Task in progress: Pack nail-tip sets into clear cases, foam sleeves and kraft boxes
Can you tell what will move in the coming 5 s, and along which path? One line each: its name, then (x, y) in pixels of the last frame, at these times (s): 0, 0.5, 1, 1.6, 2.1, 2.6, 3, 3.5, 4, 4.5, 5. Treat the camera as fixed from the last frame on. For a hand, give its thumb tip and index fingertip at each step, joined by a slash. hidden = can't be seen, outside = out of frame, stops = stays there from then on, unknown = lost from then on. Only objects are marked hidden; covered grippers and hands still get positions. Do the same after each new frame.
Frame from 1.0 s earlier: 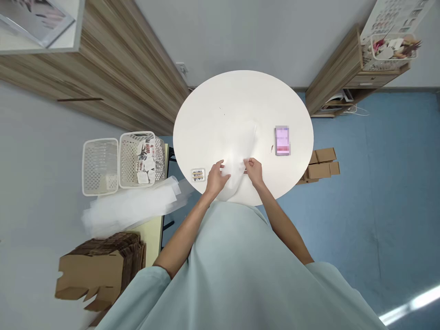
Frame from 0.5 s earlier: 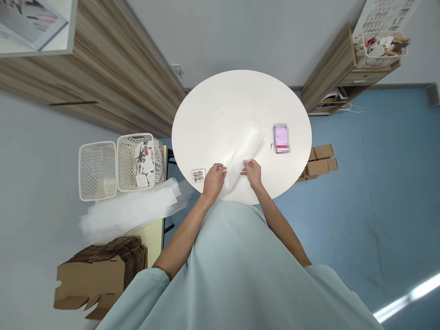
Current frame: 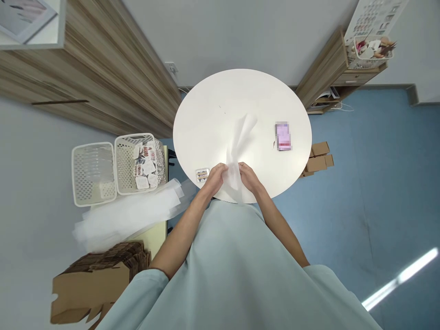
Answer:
white foam wrapping sheet: (236, 156) (224, 154) (226, 155) (232, 155) (238, 156) (234, 159) (227, 155) stops
clear case of nail tips: (202, 174) (202, 174) (202, 174) (205, 174) (227, 176) (227, 176) (225, 176) (223, 176) (223, 177) hidden hidden
left hand: (229, 167)/(224, 171) (212, 165)/(214, 165) (207, 163)/(206, 160) (203, 183)/(204, 170) (222, 182)/(229, 171) (221, 182)/(229, 171) (216, 176)/(218, 171) (217, 177)/(218, 179) (216, 177)/(217, 178) (221, 186)/(230, 178) (223, 190)/(229, 179)
right hand: (238, 164)/(235, 168) (236, 163)/(239, 163) (243, 153)/(245, 154) (247, 149)/(249, 147) (248, 174)/(255, 169) (240, 183)/(241, 183) (220, 184)/(220, 187) (225, 182)/(227, 183) (230, 178)/(230, 182) (230, 178)/(232, 183) (233, 178)/(237, 182)

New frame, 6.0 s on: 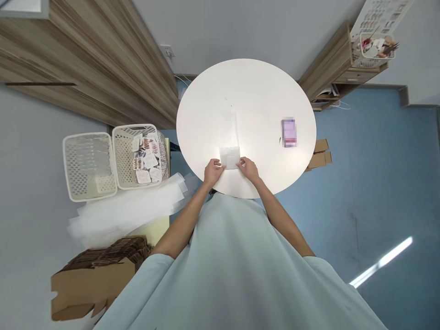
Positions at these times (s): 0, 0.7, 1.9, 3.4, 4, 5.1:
white foam wrapping sheet: (230, 148) (229, 145) (234, 153) (233, 159) (233, 172) (230, 165)
left hand: (225, 166)/(220, 161) (231, 165)/(234, 156) (228, 162)/(225, 154) (228, 161)/(225, 156) (231, 187)/(233, 172) (226, 166)/(217, 162)
right hand: (238, 163)/(238, 162) (235, 168)/(232, 159) (241, 159)/(243, 155) (243, 161)/(243, 155) (236, 184)/(236, 173) (236, 169)/(235, 165)

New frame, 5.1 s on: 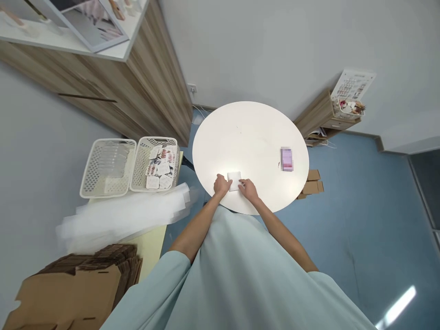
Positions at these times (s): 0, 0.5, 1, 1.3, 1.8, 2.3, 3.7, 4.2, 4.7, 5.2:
white foam wrapping sheet: (234, 181) (218, 183) stops
kraft cardboard mailer box: (67, 301) (67, 301) (67, 301) (67, 301) (67, 301) (68, 307) (152, 229) (251, 179) stops
left hand: (231, 181)/(223, 177) (213, 183)/(211, 182) (195, 213)/(193, 211) (164, 237)/(162, 234) (111, 299)/(107, 294) (101, 303)/(113, 294) (150, 287)/(171, 273) (249, 202)/(260, 198) (248, 198)/(251, 192) (240, 197)/(242, 195)
right hand: (239, 185)/(238, 181) (224, 190)/(222, 184) (223, 204)/(220, 198) (211, 212)/(210, 204) (150, 263)/(150, 253) (119, 301)/(110, 302) (191, 247)/(199, 239) (275, 192)/(273, 196) (274, 188)/(273, 184) (257, 178)/(260, 167)

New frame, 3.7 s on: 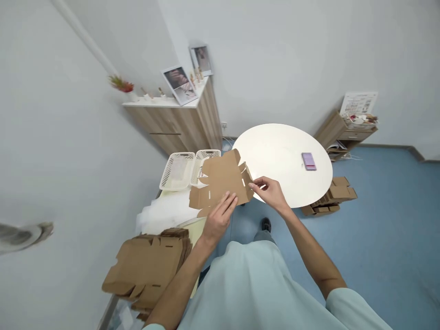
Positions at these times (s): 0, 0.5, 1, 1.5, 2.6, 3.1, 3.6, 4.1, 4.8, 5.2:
kraft cardboard mailer box: (221, 182) (284, 170) (283, 173) (282, 171) (285, 170) (285, 168) (286, 168) (290, 166) stops
left hand: (225, 211)/(239, 197) (281, 190)/(290, 187) (279, 191)/(281, 187) (272, 189)/(273, 189) (270, 182)/(271, 178) (268, 181)/(267, 181) (271, 183)/(270, 182) stops
right hand: (250, 184)/(252, 186) (303, 177)/(302, 183) (301, 181)/(300, 179) (284, 173)/(286, 165) (285, 186)/(286, 170) (285, 187)/(285, 170) (285, 189)/(285, 170) (304, 175)/(304, 173) (294, 178)/(293, 181) (294, 180)/(294, 183)

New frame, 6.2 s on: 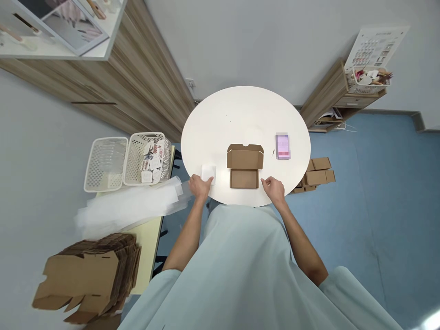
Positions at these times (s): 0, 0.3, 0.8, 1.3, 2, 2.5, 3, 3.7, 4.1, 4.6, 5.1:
white foam wrapping sheet: (208, 173) (211, 173) (236, 176) (244, 181) (244, 178) (245, 178) (245, 177) hidden hidden hidden hidden
kraft cardboard mailer box: (245, 168) (245, 168) (245, 168) (245, 168) (245, 168) (245, 168) (244, 169) (245, 172) (246, 174) (246, 177) (246, 178)
left hand: (212, 178)/(201, 177) (211, 178)/(203, 175) (231, 178)/(230, 171) (239, 179)/(232, 166) (239, 184)/(242, 182) (238, 180)/(240, 177) (231, 159)/(220, 148) (234, 173)/(227, 159) (233, 185)/(230, 171) (234, 190)/(236, 180) (234, 189)/(232, 181)
right hand: (263, 179)/(264, 185) (261, 175)/(262, 179) (249, 177)/(249, 159) (252, 179)/(254, 174) (250, 183)/(249, 180) (251, 180)/(250, 179) (256, 157)/(260, 148) (258, 171)/(259, 157) (260, 181)/(262, 168) (262, 188)/(259, 180) (260, 189)/(257, 183)

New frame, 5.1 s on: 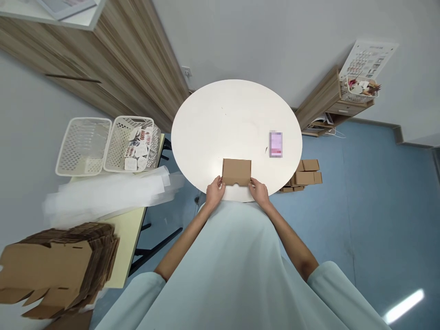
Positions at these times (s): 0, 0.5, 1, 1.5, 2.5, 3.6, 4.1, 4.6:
kraft cardboard mailer box: (236, 172) (236, 169) (237, 172) (239, 172) (238, 172) (248, 204) (283, 222) (315, 203)
left hand: (223, 184)/(222, 175) (222, 181)/(221, 171) (221, 172)/(223, 174) (225, 171)/(224, 166) (225, 171)/(223, 168) (237, 212)/(234, 203) (268, 227)/(267, 219) (304, 207)/(301, 202)
right hand: (250, 185)/(247, 179) (250, 181)/(249, 174) (254, 174)/(251, 174) (255, 172)/(254, 167) (254, 169)/(252, 166) (262, 215)/(261, 205) (298, 239)/(294, 228) (332, 214)/(324, 209)

